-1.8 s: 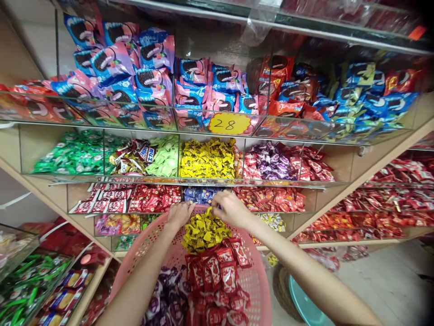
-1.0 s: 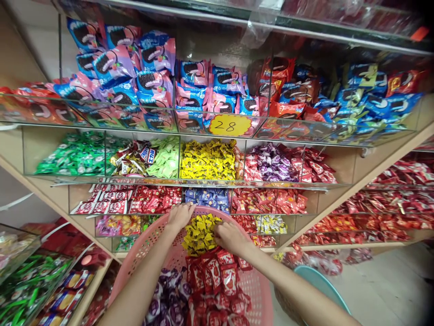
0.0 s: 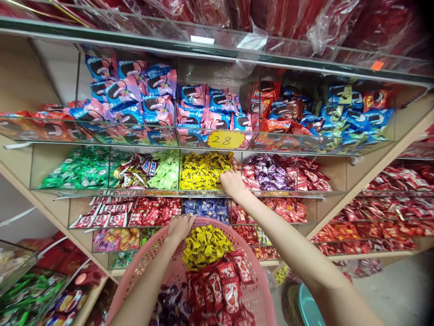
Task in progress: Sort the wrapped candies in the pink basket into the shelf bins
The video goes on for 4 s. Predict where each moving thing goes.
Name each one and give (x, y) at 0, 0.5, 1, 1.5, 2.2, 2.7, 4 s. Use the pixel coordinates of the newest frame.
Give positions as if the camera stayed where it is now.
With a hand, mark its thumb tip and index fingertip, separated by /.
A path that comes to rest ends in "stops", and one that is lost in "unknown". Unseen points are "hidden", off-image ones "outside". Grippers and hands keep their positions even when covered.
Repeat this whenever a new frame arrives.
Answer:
pink plastic basket: (192, 283) (192, 287) (192, 287) (192, 287) (192, 289) (191, 296) (170, 311)
yellow wrapped candy: hidden (224, 175) (210, 220) (210, 227) hidden hidden hidden
left hand: (195, 216)/(190, 220) (195, 216)/(191, 220) (196, 216)/(191, 220) (196, 216)/(191, 220) (196, 216)/(191, 219) (196, 216)/(192, 220) (180, 223)/(176, 227)
right hand: (222, 179)/(222, 180) (227, 178)/(224, 180) (215, 217)/(212, 218) (216, 225)/(213, 226) (217, 227)/(216, 229) (222, 224)/(226, 230) (212, 248)/(209, 252)

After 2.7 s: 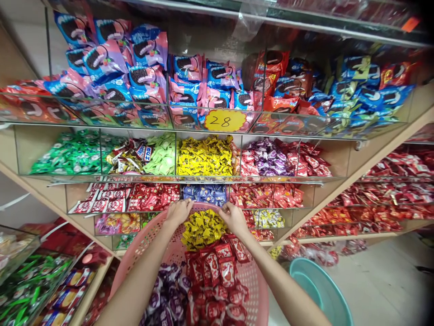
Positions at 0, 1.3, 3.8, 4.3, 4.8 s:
pink plastic basket: (190, 273) (170, 286) (98, 303) (78, 306) (72, 301)
left hand: (194, 201)/(190, 205) (178, 208)/(175, 212) (4, 297)/(26, 288) outside/(31, 275) (28, 249)/(30, 262)
right hand: (219, 209)/(223, 215) (210, 231)/(206, 235) unknown

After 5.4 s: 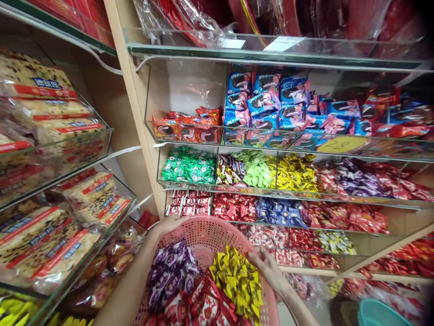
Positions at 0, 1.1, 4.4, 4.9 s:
pink plastic basket: (203, 279) (198, 274) (199, 262) (197, 259)
green wrapped candy: hidden (195, 172) (190, 256) (191, 251)
left hand: (190, 214)/(183, 228) (183, 216)/(171, 228) (182, 218)/(172, 224) (182, 216)/(171, 223)
right hand: (251, 253)/(253, 257) (192, 178)/(191, 172) (204, 180)/(201, 178) (196, 178)/(194, 171)

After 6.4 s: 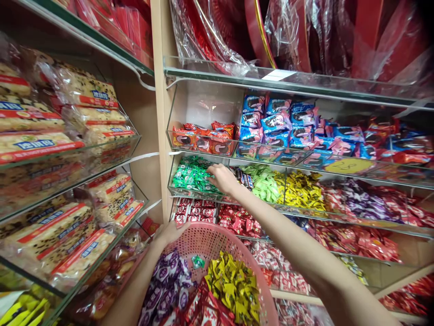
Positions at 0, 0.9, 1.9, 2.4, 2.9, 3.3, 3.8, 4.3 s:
pink plastic basket: (203, 281) (203, 278) (201, 280) (203, 283) (205, 274) (204, 268) (202, 272) (203, 274)
green wrapped candy: hidden (204, 177) (209, 175) (200, 253) hidden hidden hidden hidden
right hand: (209, 179)/(206, 176) (203, 178)/(201, 177) (208, 177)/(205, 175) (204, 246)/(204, 250) (209, 185)/(206, 185) (207, 183)/(204, 180) (210, 175)/(207, 176) (213, 173)/(207, 170)

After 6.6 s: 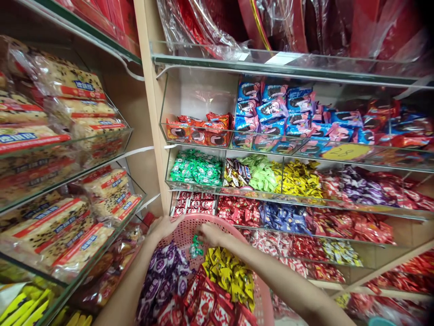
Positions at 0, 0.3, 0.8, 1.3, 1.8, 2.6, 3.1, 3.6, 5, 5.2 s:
green wrapped candy: hidden hidden hidden (209, 169) (198, 212) hidden hidden hidden hidden hidden
right hand: (201, 238)/(199, 239) (198, 209)/(196, 209) (209, 177)/(210, 175) (210, 170)/(210, 172) (200, 209)/(199, 211) (197, 194)/(198, 196) (212, 173)/(213, 176) (213, 169)/(214, 173) (211, 170)/(211, 171) (212, 173)/(212, 174)

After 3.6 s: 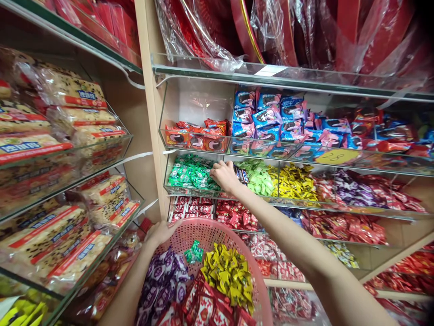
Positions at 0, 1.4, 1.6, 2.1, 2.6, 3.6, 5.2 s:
pink plastic basket: (199, 278) (200, 282) (200, 282) (200, 283) (198, 288) (201, 281) (198, 278)
green wrapped candy: hidden hidden (208, 177) (212, 171) (199, 245) hidden hidden
right hand: (212, 174)/(213, 178) (210, 174)/(210, 176) (210, 177)/(210, 179) (212, 168)/(213, 171) (197, 241)/(200, 243) (212, 172)/(211, 173) (208, 231)/(206, 238)

